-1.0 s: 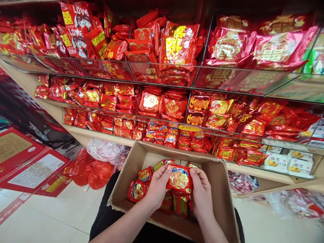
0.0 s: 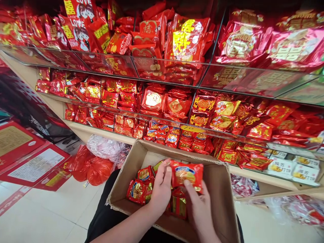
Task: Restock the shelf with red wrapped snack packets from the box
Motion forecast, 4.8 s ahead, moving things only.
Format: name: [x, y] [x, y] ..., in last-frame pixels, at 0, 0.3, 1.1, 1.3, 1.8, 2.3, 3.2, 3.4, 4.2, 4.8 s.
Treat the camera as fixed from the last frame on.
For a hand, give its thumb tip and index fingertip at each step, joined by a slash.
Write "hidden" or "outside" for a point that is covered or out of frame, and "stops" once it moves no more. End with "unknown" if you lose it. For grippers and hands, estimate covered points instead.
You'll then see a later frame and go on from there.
red and gold snack packet: [187, 175] [206, 148] hidden hidden hidden hidden hidden hidden hidden hidden
red and gold snack packet: hidden hidden hidden hidden [142, 176] [155, 178] [176, 178] [176, 181] [179, 182] [206, 147]
open cardboard box: [173, 193] [172, 192] [166, 170] [167, 172] [171, 191] [171, 191] [171, 191] [171, 191] [171, 191] [170, 186]
left hand: [168, 167]/[169, 160] [141, 153]/[142, 147] [139, 155]/[138, 154] [139, 155]/[138, 154] [149, 202]/[155, 177] [161, 175]/[157, 174] [167, 157]/[176, 162] [167, 158]/[177, 164] [167, 158]/[178, 164] [142, 145]/[140, 138]
right hand: [189, 180]/[191, 174] [211, 155]/[211, 148] [185, 136]/[188, 134] [186, 138]/[188, 133] [194, 158]/[194, 151] unknown

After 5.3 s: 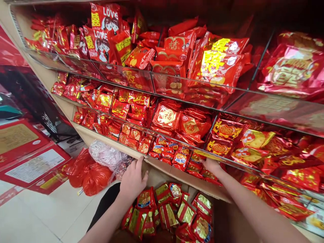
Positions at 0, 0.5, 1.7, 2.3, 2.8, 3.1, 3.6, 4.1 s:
red and gold snack packet: hidden hidden [174, 200] [193, 230] [191, 230] [195, 234] outside [194, 220]
open cardboard box: [180, 213] [178, 206] outside stops
left hand: [145, 169]/[142, 156] [145, 170]/[143, 156] [175, 193]/[171, 192] [185, 207]/[184, 215] [180, 205]/[179, 212] [183, 205]/[181, 214] outside/[192, 215] [191, 216]/[189, 209]

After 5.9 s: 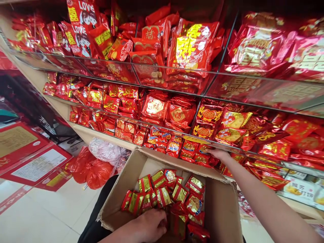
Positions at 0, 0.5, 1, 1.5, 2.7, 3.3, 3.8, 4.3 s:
red and gold snack packet: hidden hidden [178, 200] [182, 203] [179, 209] [181, 209] [177, 214] [175, 200]
left hand: [165, 232]/[167, 227] [136, 210]/[144, 200] [177, 200]/[176, 190] [176, 186]/[174, 195] [169, 183]/[177, 190] [176, 195]/[176, 187] [167, 190]/[164, 203] [162, 182]/[163, 193]
right hand: [205, 145]/[208, 146] [221, 176]/[222, 172] [194, 198]/[191, 191] [199, 193]/[193, 197] [191, 220]/[193, 225] [195, 201]/[190, 199] [196, 206]/[193, 208] [178, 211]/[182, 199]

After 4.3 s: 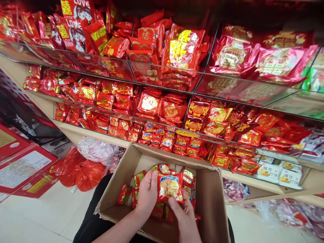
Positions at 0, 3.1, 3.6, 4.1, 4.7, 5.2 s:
red and gold snack packet: hidden [164, 206] [173, 180] [170, 184] [177, 186] [186, 179]
left hand: [158, 172]/[159, 182] [155, 217]/[158, 211] [167, 167]/[168, 172] [162, 170]/[160, 180] [169, 168]/[166, 179] [165, 170]/[170, 174]
right hand: [173, 196]/[175, 187] [168, 206]/[168, 207] [186, 172]/[183, 178] [184, 177]/[180, 178] [195, 180]/[189, 182] [192, 182]/[193, 170]

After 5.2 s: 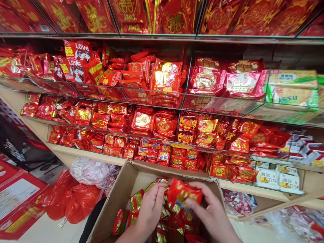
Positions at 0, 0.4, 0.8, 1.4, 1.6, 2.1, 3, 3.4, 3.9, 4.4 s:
red and gold snack packet: [184, 195] [197, 161] [192, 163] [195, 165] stops
red and gold snack packet: hidden hidden hidden [152, 195] [152, 196] [177, 204] [175, 204] [173, 205] [175, 207] [177, 199]
left hand: [162, 188]/[167, 192] [153, 202]/[155, 206] [150, 202]/[152, 205] [152, 203]/[152, 187] [151, 211]/[150, 196] [172, 193]/[167, 183] [164, 186]/[165, 195] [163, 187]/[166, 193] [163, 187]/[166, 194] [159, 182]/[163, 188]
right hand: [190, 198]/[190, 185] [201, 163]/[200, 158] [198, 165]/[196, 162] [202, 164]/[202, 163] [203, 193]/[202, 190] [184, 187]/[184, 190] [191, 190]/[186, 199] [184, 194]/[180, 200] [191, 195]/[188, 202] [192, 200]/[192, 200]

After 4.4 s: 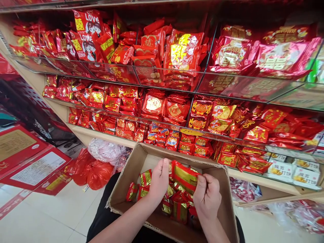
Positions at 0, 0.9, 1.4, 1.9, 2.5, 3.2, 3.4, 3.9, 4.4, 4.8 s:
red and gold snack packet: [185, 177] [184, 180] [228, 155] [214, 148] hidden hidden hidden hidden hidden hidden
red and gold snack packet: hidden hidden hidden hidden hidden hidden [166, 188] [168, 190] [168, 192] [182, 181]
left hand: [168, 162]/[172, 167] [183, 177]/[185, 175] [178, 198]/[179, 196] [176, 217]/[180, 215] [174, 218]/[177, 215] [175, 218]/[177, 215] [175, 218]/[178, 215] [166, 198]/[170, 185] [167, 192]/[166, 186] [180, 169]/[178, 172]
right hand: [199, 179]/[199, 179] [186, 192]/[188, 185] [226, 158]/[233, 156] [212, 148]/[217, 147] [212, 144]/[210, 142] [218, 146]/[213, 142] [216, 145]/[212, 142] [218, 154]/[216, 149] [200, 198]/[196, 192] [191, 171]/[190, 179]

